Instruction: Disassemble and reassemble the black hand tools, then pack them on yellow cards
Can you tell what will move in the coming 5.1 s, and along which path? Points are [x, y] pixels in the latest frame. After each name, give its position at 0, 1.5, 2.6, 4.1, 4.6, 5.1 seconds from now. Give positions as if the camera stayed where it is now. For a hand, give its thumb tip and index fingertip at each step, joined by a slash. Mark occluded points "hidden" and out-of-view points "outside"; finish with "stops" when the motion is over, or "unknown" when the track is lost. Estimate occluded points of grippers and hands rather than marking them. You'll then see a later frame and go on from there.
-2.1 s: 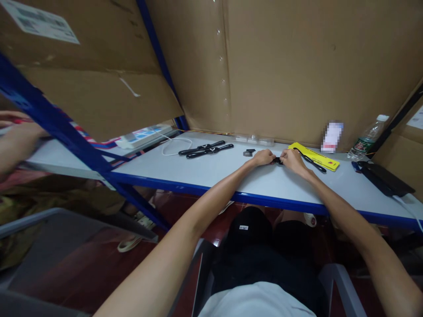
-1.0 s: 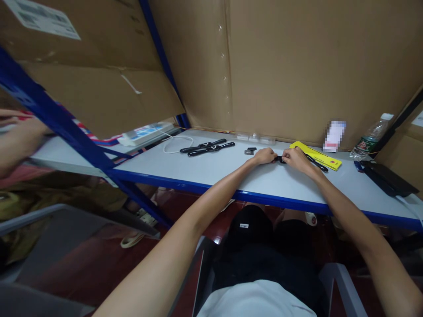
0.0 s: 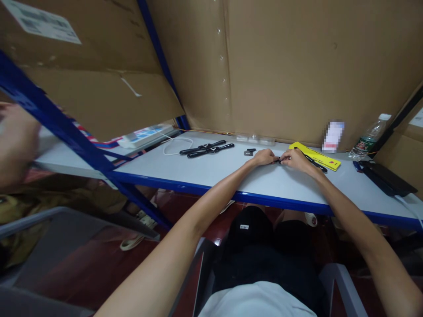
left hand: [279, 158]/[273, 165] [284, 167]/[273, 158] [284, 166]/[271, 165] [278, 166]/[269, 166] stops

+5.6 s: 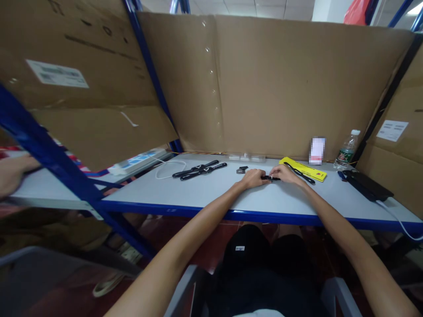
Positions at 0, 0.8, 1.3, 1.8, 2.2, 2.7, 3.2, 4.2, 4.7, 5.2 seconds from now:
right hand: [272, 176]/[269, 177] [272, 176]/[269, 176] [274, 177]/[270, 178] [269, 175]/[274, 177] [270, 169]/[276, 176] [268, 168]/[270, 176] [271, 169]/[271, 174] [270, 168]/[270, 172] [270, 167]/[269, 172] [279, 175]/[278, 174]

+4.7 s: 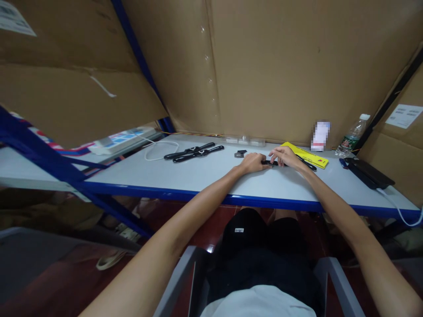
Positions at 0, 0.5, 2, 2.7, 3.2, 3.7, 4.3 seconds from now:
right hand: [271, 152]/[270, 157] [280, 161]/[279, 160] [278, 168]/[278, 165] [279, 167]/[278, 166] [278, 167]/[279, 166] [278, 163]/[278, 161] [277, 161]/[278, 159]

